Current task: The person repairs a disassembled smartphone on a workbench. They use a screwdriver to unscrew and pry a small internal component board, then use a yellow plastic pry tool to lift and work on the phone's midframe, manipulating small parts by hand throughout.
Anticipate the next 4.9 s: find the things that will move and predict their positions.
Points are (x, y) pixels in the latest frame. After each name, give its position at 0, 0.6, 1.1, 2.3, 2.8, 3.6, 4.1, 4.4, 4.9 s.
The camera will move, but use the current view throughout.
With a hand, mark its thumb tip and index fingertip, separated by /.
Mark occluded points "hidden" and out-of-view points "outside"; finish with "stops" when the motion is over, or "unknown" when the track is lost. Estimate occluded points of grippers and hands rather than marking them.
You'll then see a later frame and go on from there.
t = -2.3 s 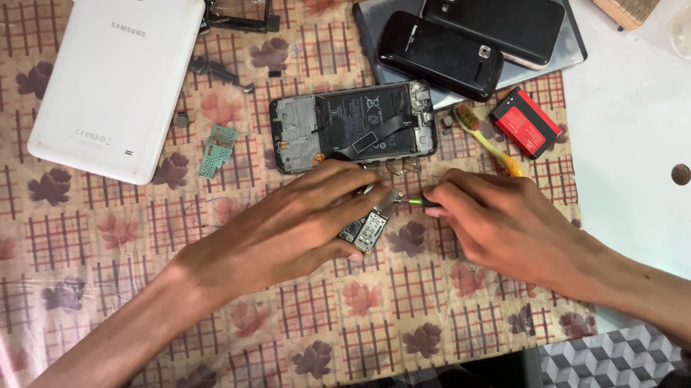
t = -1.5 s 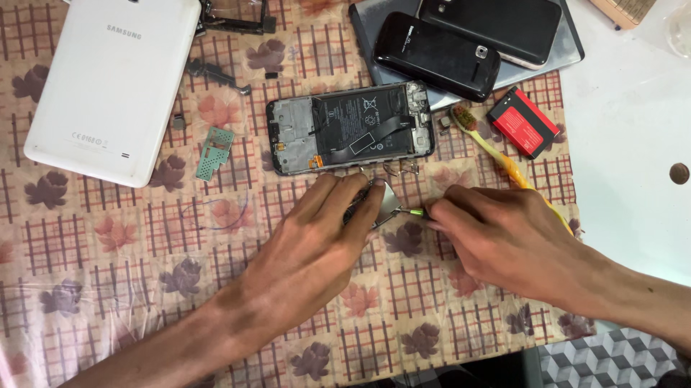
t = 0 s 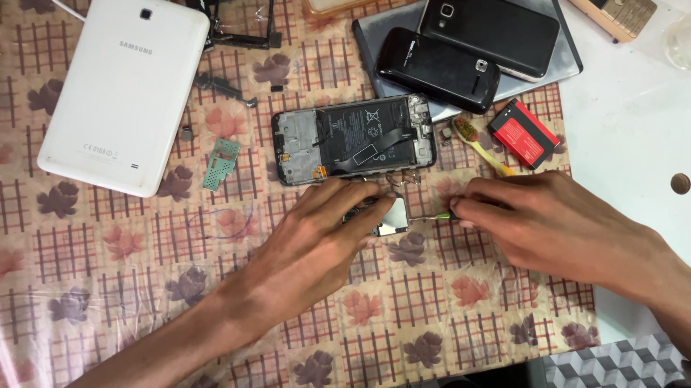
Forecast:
green and black screwdriver: (452, 216) (451, 217) (447, 213) (438, 240) (440, 239) (444, 239) (440, 239) (446, 213) (440, 225)
right hand: (505, 225)/(461, 204) (501, 232)/(453, 204) (494, 230)/(460, 208) (492, 268)/(466, 248) (490, 265)/(465, 242) (486, 268)/(470, 250) (471, 254)/(473, 251) (484, 247)/(478, 239) (485, 267)/(466, 233)

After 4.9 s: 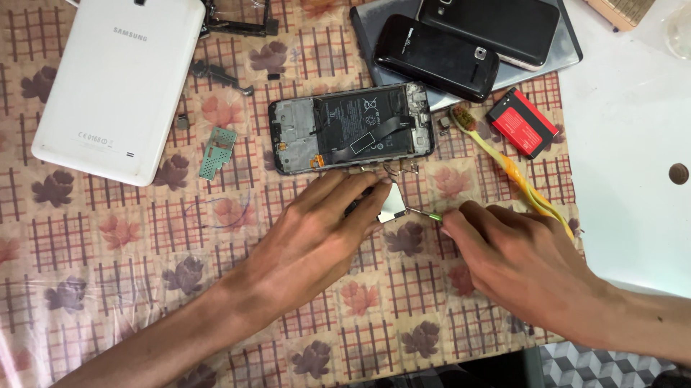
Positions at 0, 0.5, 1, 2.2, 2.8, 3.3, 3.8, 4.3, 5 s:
green and black screwdriver: (438, 218) (454, 210) (449, 211) (434, 211) (427, 208) (428, 207) (428, 217) (423, 220) (422, 221)
silver metal shield plate: (392, 203) (393, 203) (391, 204) (386, 208) (384, 208) (383, 206) (383, 208) (381, 208) (377, 210)
left hand: (340, 221)/(377, 190) (333, 224)/(375, 193) (334, 225)/(375, 195) (333, 215)/(380, 187) (329, 216)/(383, 186) (325, 217)/(374, 199) (328, 220)/(376, 201) (321, 225)/(372, 208) (323, 208)/(379, 189)
right hand: (483, 259)/(464, 225) (482, 250)/(469, 207) (502, 238)/(465, 209) (464, 223)/(455, 219) (466, 218)/(454, 209) (474, 209)/(452, 208) (449, 221)/(438, 223) (462, 264)/(452, 236) (436, 226)/(437, 227)

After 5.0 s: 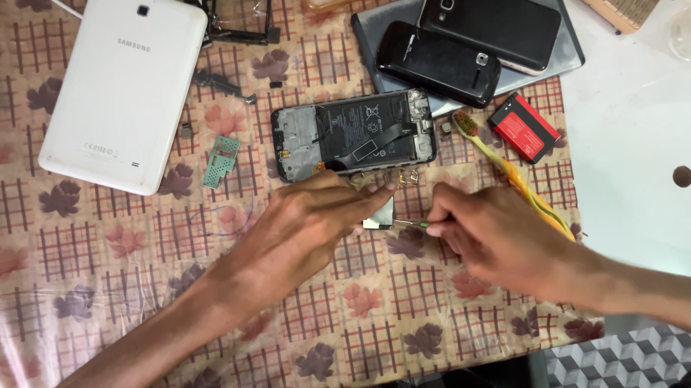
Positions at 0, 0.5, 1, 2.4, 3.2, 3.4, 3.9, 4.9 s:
green and black screwdriver: (425, 224) (418, 220) (421, 222) (416, 218) (431, 224) (432, 226) (426, 230) (408, 205)
silver metal shield plate: (380, 213) (377, 212) (381, 210) (384, 208) (389, 204) (390, 204) (390, 202) (382, 203)
left hand: (326, 212)/(382, 193) (323, 210)/(374, 198) (316, 210)/(375, 204) (320, 217)/(372, 205) (326, 217)/(377, 205) (328, 213)/(379, 201) (330, 216)/(378, 199) (358, 218)/(383, 182)
right hand: (439, 229)/(440, 230) (453, 231)/(443, 229) (439, 230)/(434, 226) (460, 271)/(438, 222) (458, 277)/(446, 230) (469, 272)/(448, 236) (444, 254)/(447, 236) (446, 253)/(425, 201)

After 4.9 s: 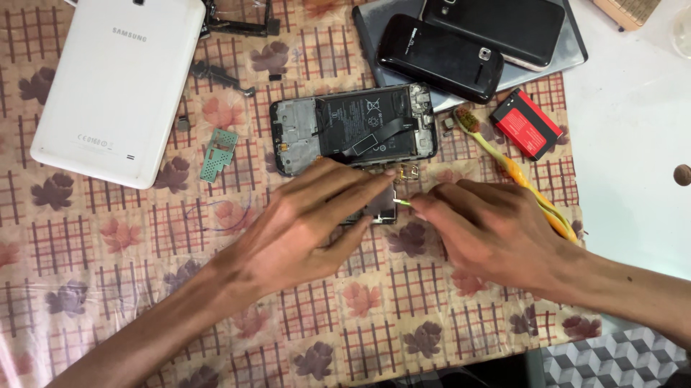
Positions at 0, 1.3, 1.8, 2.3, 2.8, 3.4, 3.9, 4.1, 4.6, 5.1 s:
green and black screwdriver: (407, 203) (447, 268) (464, 252) stops
phone circuit board: (367, 210) (364, 204) (364, 204) (379, 202) (377, 204) (393, 223) (382, 226) stops
silver metal shield plate: (381, 200) (318, 165) (317, 184) (314, 164) (312, 173) (309, 184) (315, 168) (322, 181) (326, 190) (327, 186)
yellow toothbrush: (515, 172) (515, 172) (504, 160) (516, 167) (530, 156) (489, 200) (487, 202) (486, 202) (489, 206) (490, 210)
left hand: (357, 215)/(383, 179) (303, 173)/(328, 188) (329, 215)/(345, 199) (365, 222)/(376, 183) (348, 200)/(353, 194) (330, 239)/(361, 228) (258, 207)/(298, 188) (270, 222)/(314, 201) (309, 248)/(350, 218) (292, 245)/(331, 217)
right hand: (444, 250)/(424, 199) (447, 261)/(445, 249) (486, 164)/(472, 166) (504, 172)/(513, 160) (528, 169)/(543, 145) (498, 210)/(483, 197) (506, 207)/(461, 187) (506, 209)/(454, 184) (508, 218)/(483, 203) (511, 219)/(488, 207)

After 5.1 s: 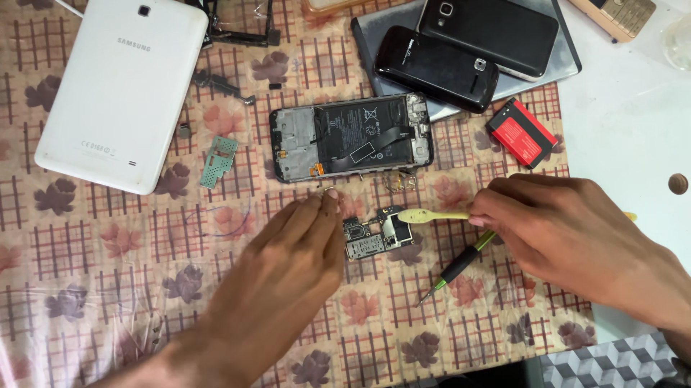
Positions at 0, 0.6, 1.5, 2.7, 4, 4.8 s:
phone circuit board: (378, 234) (395, 236) (401, 237) (390, 221) stops
silver metal shield plate: (326, 192) (370, 197) (373, 194) (349, 201) (348, 189) (350, 189)
yellow toothbrush: (488, 217) (549, 239) (533, 206) (465, 223) (456, 228) (466, 207)
left hand: (291, 251)/(330, 223) (326, 251)/(369, 218) (339, 249)/(368, 215) (330, 257)/(353, 232) (328, 244)/(356, 225) (329, 245)/(358, 228)
right hand: (509, 226)/(486, 214) (490, 218)/(481, 206) (475, 187)/(457, 180) (499, 237)/(453, 228) (487, 239)/(438, 229) (488, 218)/(446, 199)

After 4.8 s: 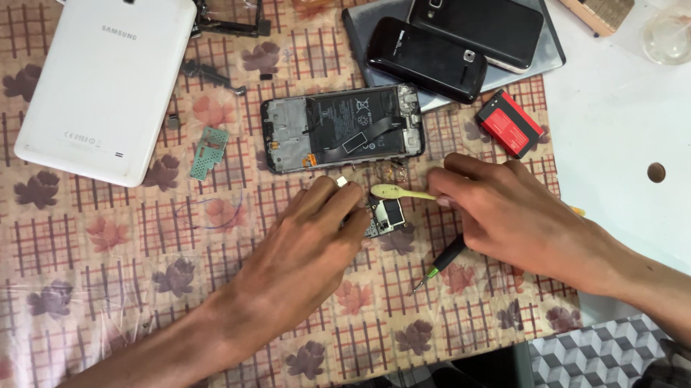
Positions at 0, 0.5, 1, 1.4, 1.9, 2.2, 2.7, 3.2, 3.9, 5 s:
yellow toothbrush: (456, 199) (468, 187) (490, 193) (481, 222) (471, 222) (470, 227) (468, 217) (459, 220) (446, 228) (465, 212)
left hand: (321, 239)/(350, 221) (319, 236)/(352, 215) (315, 235)/(350, 219) (326, 238)/(352, 217) (317, 239)/(349, 217) (318, 239)/(349, 215) (309, 241)/(347, 214) (312, 240)/(347, 218) (313, 238)/(353, 221) (354, 259)/(368, 228)
right hand: (477, 210)/(436, 193) (470, 197)/(433, 192) (494, 193)/(447, 191) (500, 223)/(450, 215) (495, 229)/(450, 224) (496, 235)/(451, 230) (491, 220)/(433, 212) (489, 228)/(440, 216) (476, 242)/(427, 224) (477, 225)/(439, 191)

